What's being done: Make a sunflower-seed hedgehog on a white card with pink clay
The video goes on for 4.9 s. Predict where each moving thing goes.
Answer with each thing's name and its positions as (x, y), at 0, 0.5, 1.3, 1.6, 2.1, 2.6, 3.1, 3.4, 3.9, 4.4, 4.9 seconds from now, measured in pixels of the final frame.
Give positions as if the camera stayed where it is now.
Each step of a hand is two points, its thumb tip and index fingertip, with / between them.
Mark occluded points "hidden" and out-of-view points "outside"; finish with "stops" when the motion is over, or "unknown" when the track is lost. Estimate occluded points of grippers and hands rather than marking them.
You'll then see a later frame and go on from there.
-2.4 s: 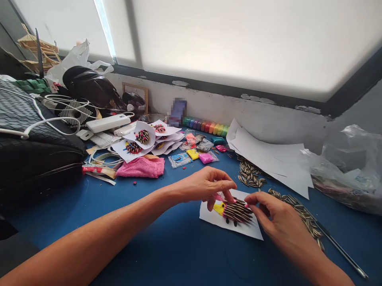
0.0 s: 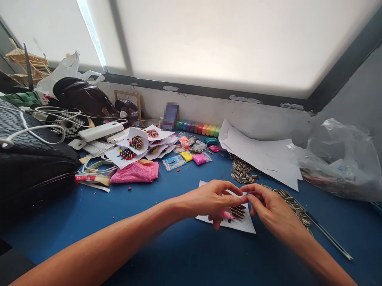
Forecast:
small clear bag of pink clay: (227, 214) (228, 216) (227, 215) (226, 211) (223, 205) (223, 215) (219, 209) (219, 212) (213, 197) stops
tiny pink clay ball: (245, 195) (245, 195) (242, 196) (243, 198) hidden hidden hidden hidden (240, 195) (239, 203) (240, 204)
left hand: (257, 201)/(248, 201) (256, 201)/(247, 202) (252, 200)/(244, 198) (243, 197)/(242, 194) (245, 194)/(236, 203) (246, 192)/(247, 215) (242, 189)/(247, 205) (242, 195)/(249, 203) (233, 182)/(236, 189) stops
right hand: (248, 195)/(239, 193) (246, 193)/(239, 192) (244, 193)/(239, 195) (246, 190)/(243, 192) (248, 187)/(243, 187) (234, 197)/(234, 176) (239, 196)/(237, 194) (243, 190)/(241, 195) (237, 193)/(238, 201) (240, 198)/(242, 203) (238, 199)/(242, 208)

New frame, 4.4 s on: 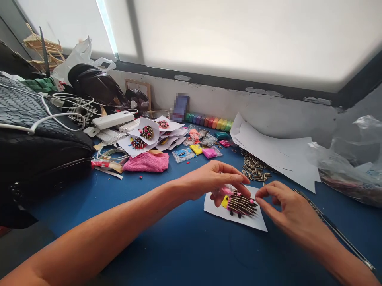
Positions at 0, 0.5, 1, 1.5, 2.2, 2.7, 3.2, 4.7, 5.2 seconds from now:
right hand: (254, 196)/(255, 201) (251, 196)/(254, 206) (253, 193)/(252, 202) (257, 195)/(257, 205) (252, 200)/(250, 204) (254, 196)/(247, 199) (258, 198)/(250, 202) (252, 200)/(248, 203) (251, 198)/(247, 202)

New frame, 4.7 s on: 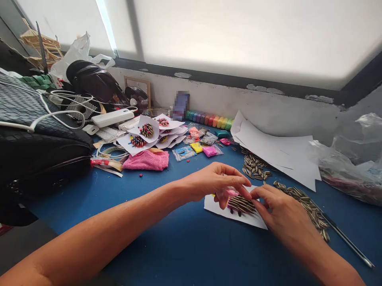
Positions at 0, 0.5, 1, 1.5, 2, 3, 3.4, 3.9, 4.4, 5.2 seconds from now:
small clear bag of pink clay: (230, 193) (230, 193) (230, 193) (234, 204) (245, 207) (245, 198) (245, 199) (265, 183) (265, 183) (259, 210)
left hand: (250, 182)/(251, 189) (250, 183)/(252, 189) (251, 182)/(252, 189) (247, 196)/(258, 187) (250, 203)/(261, 187) (256, 191)/(260, 181) (266, 174)/(263, 183) (277, 185)/(251, 189) (270, 181)/(246, 183) (281, 200)/(259, 210)
right hand: (252, 198)/(249, 201) (251, 196)/(248, 200) (252, 198)/(250, 202) (257, 199)/(252, 205) (260, 205)/(249, 206) (267, 194)/(263, 203) (246, 199)/(240, 214) (266, 190)/(262, 196) (265, 192)/(259, 196) (265, 188)/(261, 204)

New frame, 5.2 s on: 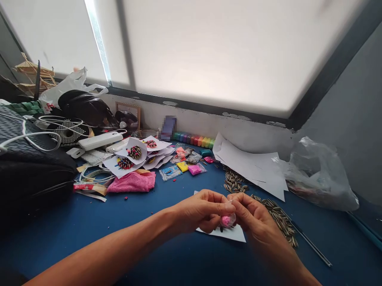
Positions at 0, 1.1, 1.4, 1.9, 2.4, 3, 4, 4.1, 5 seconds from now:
small clear bag of pink clay: (227, 219) (233, 213) (225, 197) (226, 194) (222, 196) (220, 198) (223, 195) (223, 195) (219, 189)
left hand: (239, 207)/(228, 219) (238, 202)/(232, 218) (230, 191)/(225, 202) (232, 191)/(220, 198) (227, 188)/(215, 192) (226, 189)/(218, 196) (231, 192)/(217, 198) (232, 194)/(220, 200) (227, 193)/(218, 188)
right hand: (231, 199)/(231, 214) (234, 195)/(230, 209) (237, 193)/(236, 210) (236, 195)/(229, 199) (226, 199)/(227, 202) (225, 203)/(222, 205) (233, 199)/(232, 196) (227, 204)/(231, 201) (236, 194)/(232, 193)

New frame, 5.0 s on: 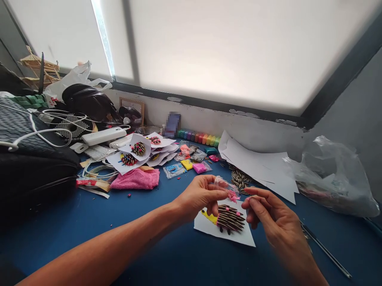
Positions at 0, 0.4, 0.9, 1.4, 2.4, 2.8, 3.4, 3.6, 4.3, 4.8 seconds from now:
small clear bag of pink clay: (229, 190) (229, 191) (230, 193) (228, 193) (228, 194) (230, 197) (225, 188) (227, 190) (234, 205) (230, 202)
small pinch of pink clay: hidden hidden hidden hidden (234, 202) (234, 207) (252, 200) (247, 209) hidden hidden
left hand: (238, 194)/(227, 188) (234, 190)/(229, 191) (242, 203)/(231, 200) (247, 206)/(231, 200) (243, 201)/(231, 198) (243, 200)/(235, 201) (239, 195)/(229, 193) (238, 200)/(230, 196) (242, 212)/(238, 213) (233, 198)/(230, 200)
right hand: (249, 196)/(243, 194) (239, 205)/(240, 199) (238, 210)/(233, 209) (237, 210)/(235, 214) (237, 206)/(236, 202) (238, 212)/(232, 210) (257, 192)/(247, 205) (247, 199)/(249, 212) (235, 206)/(227, 208) (235, 206)/(237, 215)

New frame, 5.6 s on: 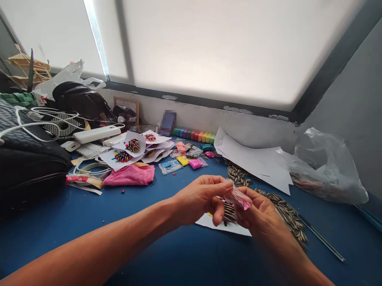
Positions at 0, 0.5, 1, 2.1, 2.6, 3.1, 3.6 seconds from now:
small clear bag of pink clay: (240, 197) (228, 184) (230, 189) (223, 181) (220, 179) (189, 158) (186, 171)
small pinch of pink clay: hidden hidden hidden hidden (243, 197) (248, 187) hidden
left hand: (239, 181)/(229, 196) (236, 189)/(230, 194) (233, 181)/(229, 193) (229, 186)/(224, 186) (223, 171)/(219, 180) (194, 155)/(190, 159) (190, 168)/(188, 172)
right hand: (233, 189)/(229, 200) (232, 189)/(235, 205) (234, 189)/(240, 207) (231, 191)/(233, 201) (239, 187)/(234, 187) (246, 184)/(248, 176) (244, 185)/(241, 192)

